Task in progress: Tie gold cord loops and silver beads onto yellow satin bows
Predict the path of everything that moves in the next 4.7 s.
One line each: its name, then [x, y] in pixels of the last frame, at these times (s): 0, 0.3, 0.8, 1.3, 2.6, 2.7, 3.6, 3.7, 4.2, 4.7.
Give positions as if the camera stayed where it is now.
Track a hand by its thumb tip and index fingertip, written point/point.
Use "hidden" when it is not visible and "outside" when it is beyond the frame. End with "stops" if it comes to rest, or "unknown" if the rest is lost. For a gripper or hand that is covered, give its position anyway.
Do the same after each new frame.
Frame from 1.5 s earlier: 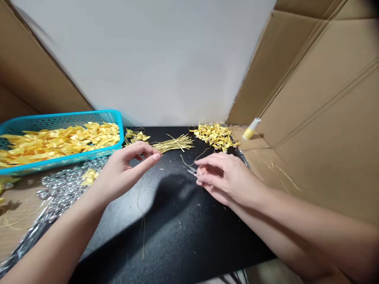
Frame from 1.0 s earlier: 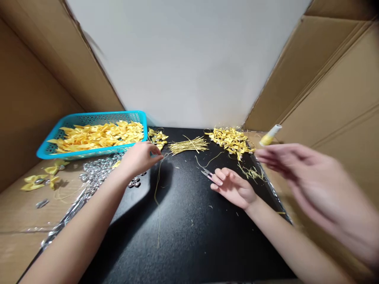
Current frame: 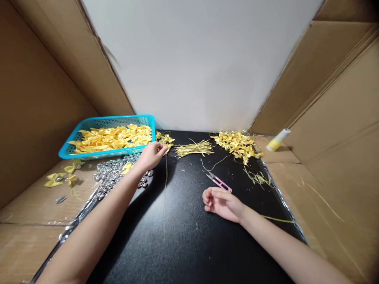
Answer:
long thin yellow thread: [166, 183] [171, 187] [197, 157] [198, 162] [197, 160] [197, 160] [181, 148] [179, 147] [169, 139] [185, 155]
left hand: [169, 148]/[165, 154] [176, 144]/[170, 154] [202, 136]/[195, 146] [203, 142]/[196, 150] [203, 143]/[198, 150] [203, 143]/[198, 150] [141, 108]/[136, 116] [141, 107]/[136, 116] [165, 120]/[163, 125] [186, 136]/[182, 143]
right hand: [212, 194]/[208, 200] [207, 178]/[206, 174] [201, 137]/[199, 142] [207, 141]/[202, 145] [211, 146]/[210, 148] [212, 147]/[211, 148] [178, 189]/[180, 190] [185, 182]/[185, 183] [195, 146]/[194, 136] [183, 141]/[185, 144]

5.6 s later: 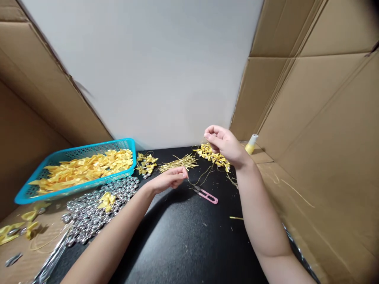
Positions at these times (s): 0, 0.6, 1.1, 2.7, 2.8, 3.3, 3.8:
long thin yellow thread: [197, 156] [186, 166] [171, 151] [188, 145] [204, 144] [246, 137] [256, 146]
left hand: [188, 174]/[183, 179] [177, 166]/[183, 150] [108, 138]/[96, 157] unknown
right hand: [202, 134]/[207, 138] [189, 154]/[192, 159] [183, 154]/[187, 157] [214, 145]/[213, 151] [228, 141]/[227, 144] [263, 138]/[265, 137] [256, 148]/[258, 147]

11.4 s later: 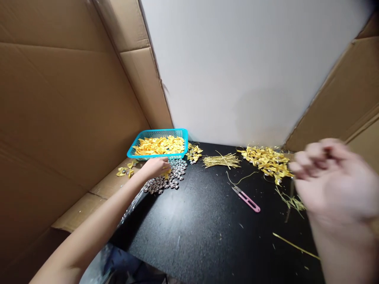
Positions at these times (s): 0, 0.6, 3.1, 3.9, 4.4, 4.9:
short gold cord: [238, 182] [238, 182] [238, 182] [232, 182] [243, 171] [231, 158]
yellow satin bow: [167, 172] [200, 144] [225, 149] [207, 185] stops
left hand: [169, 169]/[169, 171] [198, 146]/[197, 149] [227, 149]/[221, 150] [221, 176]/[224, 170] [235, 159]/[231, 166] [230, 148]/[234, 153]

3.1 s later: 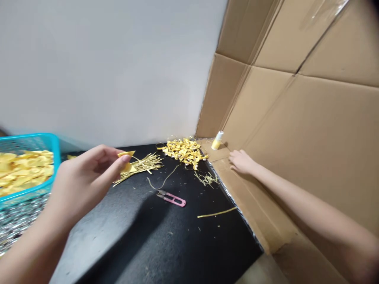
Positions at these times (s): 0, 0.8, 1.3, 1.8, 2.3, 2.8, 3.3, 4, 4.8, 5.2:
short gold cord: [162, 185] [156, 190] [161, 177] [140, 170] [121, 163] [90, 166] [119, 180] [112, 166] [143, 155] [137, 169]
yellow satin bow: [126, 160] [115, 219] stops
left hand: [128, 160]/[122, 163] [139, 193]/[141, 183] [150, 166]/[147, 176] [137, 156]/[146, 160] [114, 150]/[109, 160] [44, 151]/[3, 177] [110, 176]/[106, 198] [70, 160]/[62, 188] [114, 155]/[131, 161] [131, 160]/[146, 159]
right hand: [229, 166]/[228, 160] [163, 179]/[165, 181] [179, 152]/[177, 154] [138, 164]/[143, 171] [128, 182]/[126, 172] [140, 180]/[134, 186] [118, 196]/[112, 200] [155, 164]/[153, 171] [150, 167]/[147, 165] [131, 179]/[137, 173]

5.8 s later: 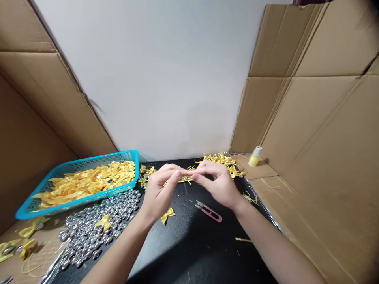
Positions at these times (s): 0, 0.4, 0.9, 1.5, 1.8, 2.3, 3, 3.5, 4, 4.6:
left hand: [182, 171]/[192, 178] [202, 188]/[203, 193] [200, 182]/[195, 195] [189, 170]/[192, 171] [192, 175]/[195, 174] [188, 171]/[187, 179] [184, 174]/[185, 180] [184, 173]/[181, 177] [187, 177]/[184, 181] [184, 177]/[182, 180]
right hand: [192, 174]/[188, 178] [198, 181]/[195, 186] [199, 184]/[197, 188] [198, 174]/[199, 180] [195, 173]/[197, 176] [196, 167]/[196, 170] [190, 172]/[193, 176] [191, 173]/[192, 177] [190, 172]/[193, 178] [189, 176]/[192, 171]

